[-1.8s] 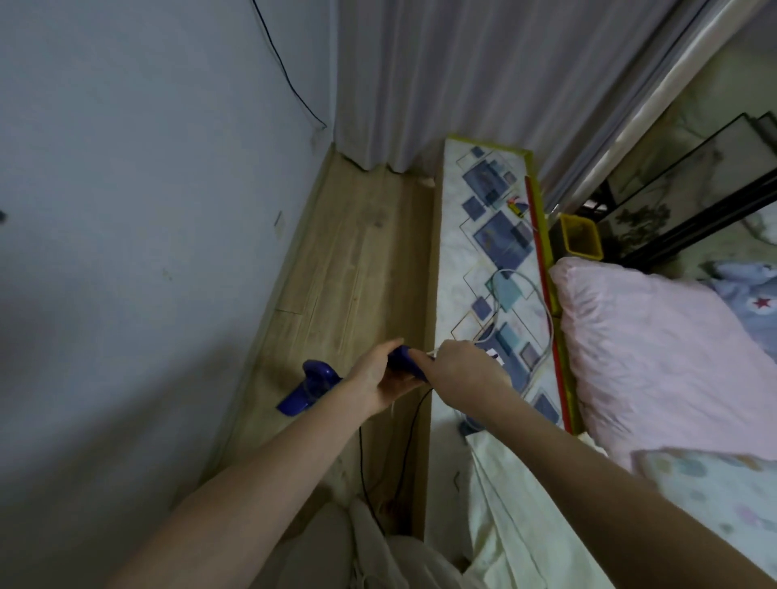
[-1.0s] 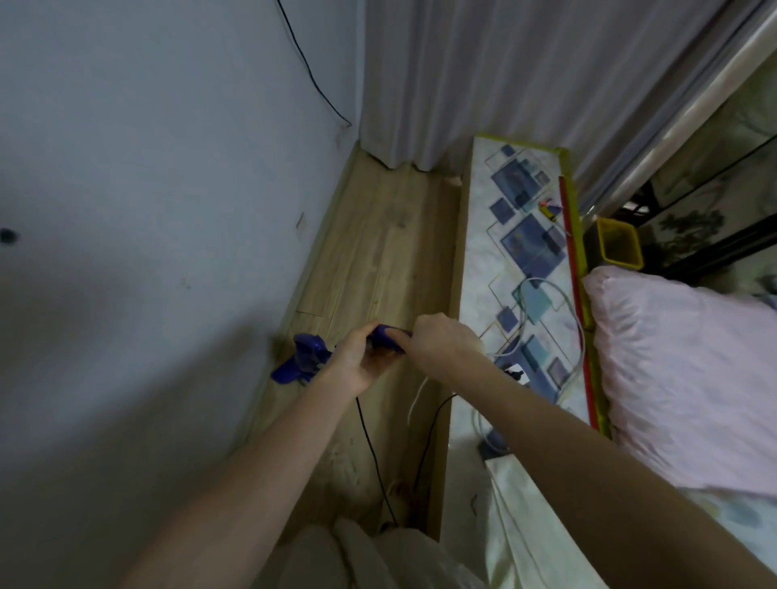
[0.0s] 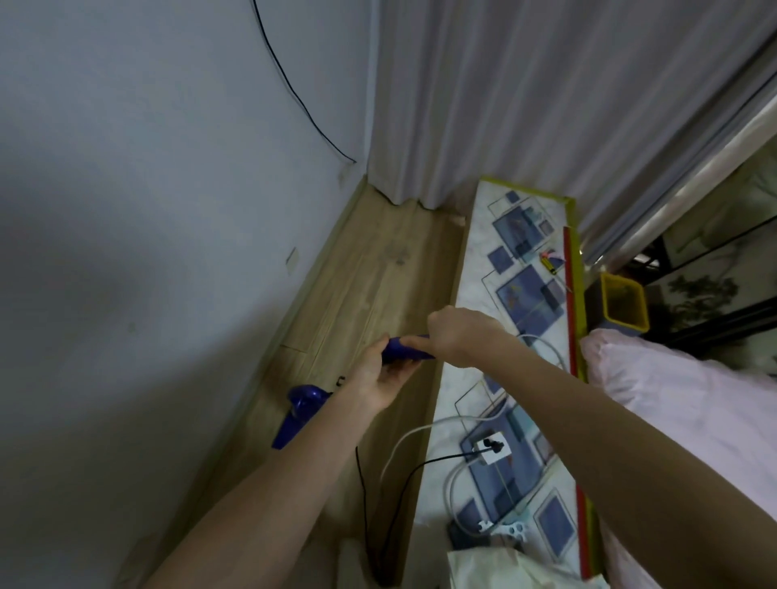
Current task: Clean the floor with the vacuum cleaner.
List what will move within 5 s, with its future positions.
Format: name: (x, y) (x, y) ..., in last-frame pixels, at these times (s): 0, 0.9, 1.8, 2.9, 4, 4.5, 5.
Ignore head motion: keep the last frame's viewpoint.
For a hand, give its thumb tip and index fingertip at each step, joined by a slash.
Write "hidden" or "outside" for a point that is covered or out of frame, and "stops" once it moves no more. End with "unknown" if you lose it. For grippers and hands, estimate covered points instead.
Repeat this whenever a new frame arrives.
blue corded stick vacuum cleaner: (307, 401) (286, 403) (259, 405) (264, 406) (313, 347) (251, 294) (255, 288)
left hand: (396, 338)/(398, 346) (374, 355)/(373, 359) (349, 354)/(351, 361) (360, 359)/(361, 365) (391, 327)/(393, 333) (339, 256)/(350, 262) (349, 250)/(360, 252)
right hand: (398, 336)/(443, 351) (380, 354)/(419, 373) (352, 356)/(395, 373) (365, 360)/(407, 382) (394, 325)/(429, 352) (336, 246)/(376, 261) (347, 241)/(389, 251)

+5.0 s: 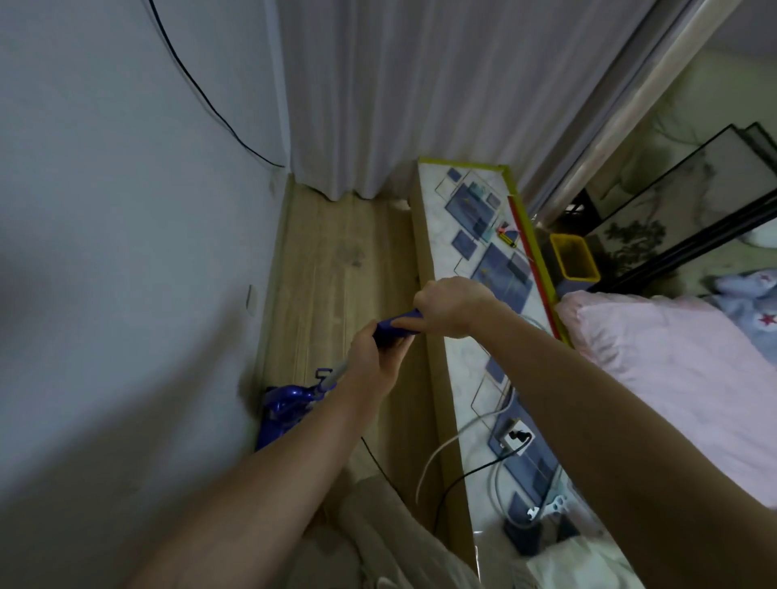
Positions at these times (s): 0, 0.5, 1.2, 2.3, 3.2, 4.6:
blue corded stick vacuum cleaner: (291, 404) (353, 388) (343, 385) (325, 372) (405, 340) (342, 281)
left hand: (382, 323)/(388, 317) (446, 314)/(444, 315) (424, 314)/(422, 320) (385, 300)/(391, 303) (478, 294)/(485, 298) (418, 225)/(420, 232)
right hand: (391, 323)/(436, 319) (456, 312)/(497, 312) (439, 312)/(478, 316) (397, 293)/(436, 297) (490, 289)/(528, 301) (428, 217)/(463, 223)

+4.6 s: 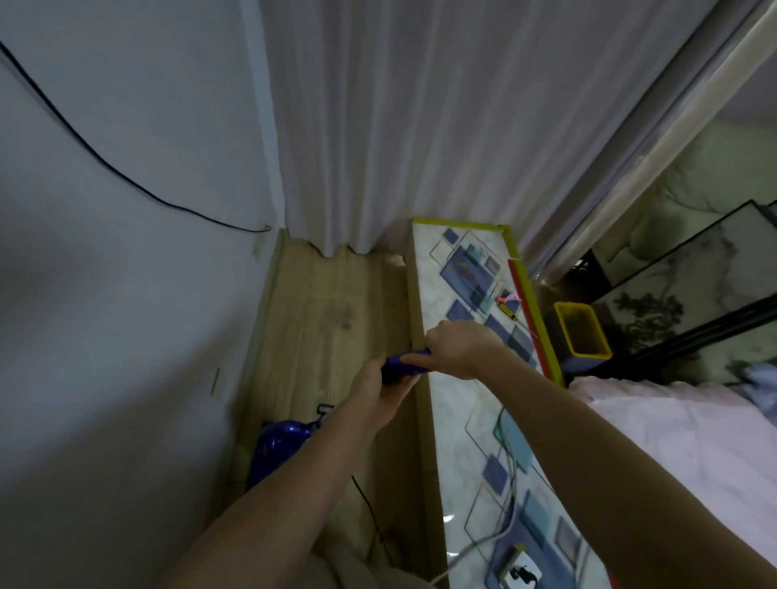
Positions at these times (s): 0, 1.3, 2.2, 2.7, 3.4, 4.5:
blue corded stick vacuum cleaner: (287, 440) (329, 426) (350, 410) (311, 423) (334, 426) (331, 343)
left hand: (390, 356)/(395, 358) (409, 348)/(414, 350) (431, 341)/(431, 341) (386, 349)/(385, 354) (410, 355)/(413, 358) (399, 311)/(401, 315)
right hand: (400, 355)/(445, 360) (418, 346)/(461, 347) (437, 333)/(478, 333) (396, 348)/(437, 353) (423, 355)/(463, 363) (413, 310)/(449, 320)

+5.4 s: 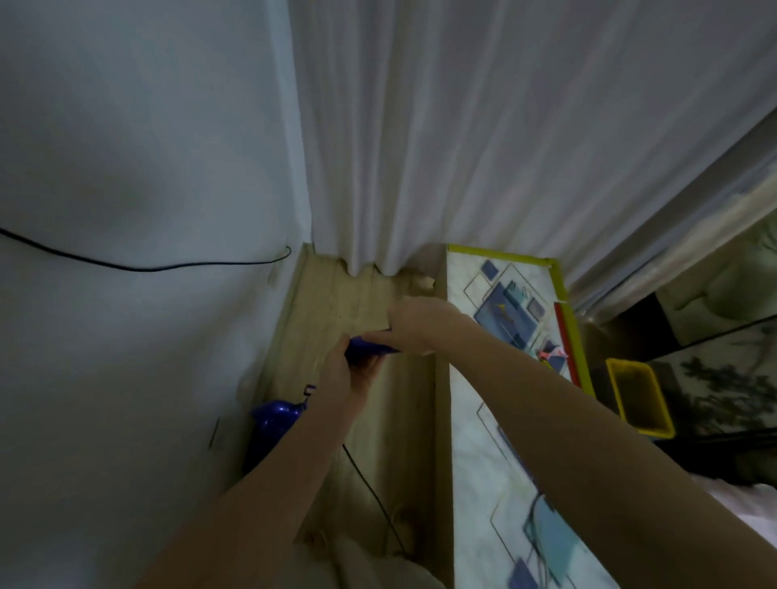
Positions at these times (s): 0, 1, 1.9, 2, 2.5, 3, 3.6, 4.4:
blue corded stick vacuum cleaner: (278, 418) (344, 407) (367, 403) (353, 406) (333, 419) (390, 412) (373, 404) (328, 358)
left hand: (351, 340)/(367, 335) (412, 344)/(404, 347) (440, 335)/(437, 337) (424, 337)/(421, 337) (405, 354)/(401, 352) (466, 351)/(462, 353) (466, 362)/(463, 362) (416, 310)/(415, 311)
right hand: (362, 333)/(409, 340) (428, 343)/(466, 352) (451, 330)/(495, 339) (434, 333)/(476, 341) (419, 353)/(460, 362) (477, 347)/(524, 358) (479, 362)/(525, 379) (427, 306)/(467, 313)

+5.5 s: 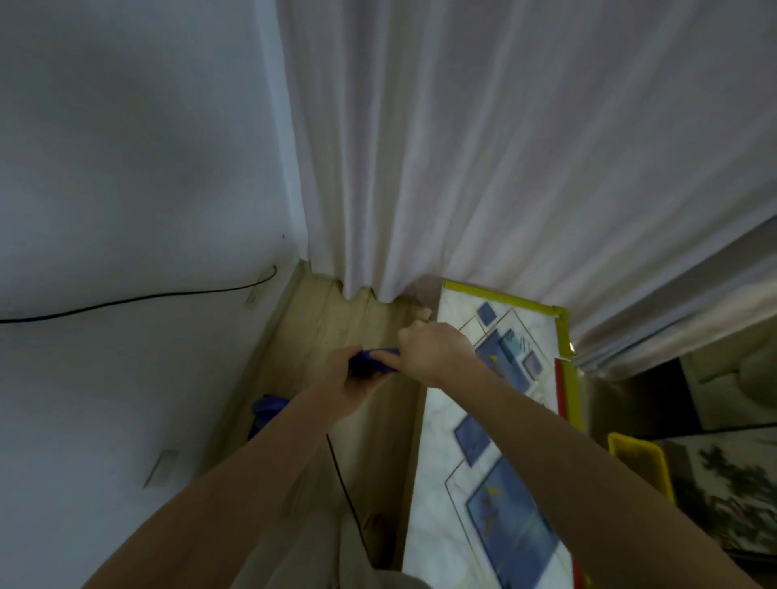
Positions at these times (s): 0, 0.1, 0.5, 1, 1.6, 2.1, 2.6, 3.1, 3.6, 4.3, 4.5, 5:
blue corded stick vacuum cleaner: (271, 408) (262, 408) (255, 420) (253, 413) (251, 417) (289, 409) (259, 407) (257, 420) (286, 424) (251, 389) (280, 364) (308, 315)
left hand: (368, 351)/(368, 349) (357, 351)/(360, 349) (356, 367)/(354, 366) (352, 352)/(353, 352) (356, 364)/(353, 364) (384, 348)/(383, 346) (341, 345)/(346, 345) (357, 363)/(358, 362) (378, 402)/(382, 403) (337, 358)/(342, 359) (363, 326)/(367, 328) (359, 293)/(358, 301)
right hand: (371, 348)/(415, 355) (362, 350)/(406, 360) (360, 369)/(403, 382) (355, 351)/(400, 360) (362, 366)/(405, 377) (386, 343)/(436, 349) (345, 344)/(393, 351) (363, 366)/(406, 381) (374, 408)/(414, 440) (335, 361)/(373, 385) (365, 318)/(405, 340) (363, 283)/(385, 295)

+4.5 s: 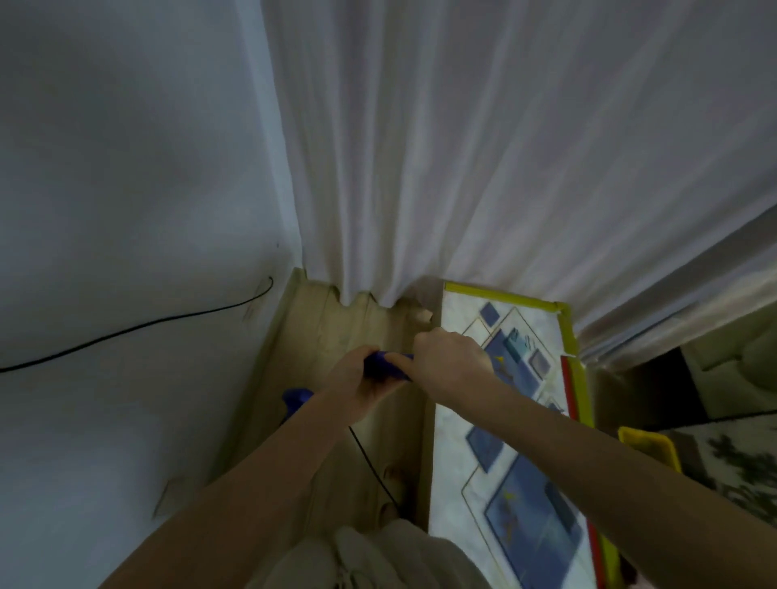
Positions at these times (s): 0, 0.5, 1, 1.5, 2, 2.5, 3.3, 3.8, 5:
blue corded stick vacuum cleaner: (297, 400) (322, 343) (319, 345) (329, 341) (309, 345) (315, 344) (329, 338) (331, 306) (368, 275)
left hand: (380, 350)/(384, 352) (371, 314)/(370, 322) (397, 302)/(399, 299) (413, 291)/(410, 288) (390, 297)/(386, 297) (406, 296)/(401, 294) (416, 308)/(418, 311) (394, 296)/(391, 301) (439, 244)/(433, 248)
right hand: (386, 346)/(430, 367) (379, 306)/(401, 315) (407, 295)/(445, 299) (417, 284)/(453, 287) (395, 291)/(434, 300) (409, 291)/(448, 299) (420, 298)/(456, 314) (399, 287)/(421, 308) (450, 234)/(482, 241)

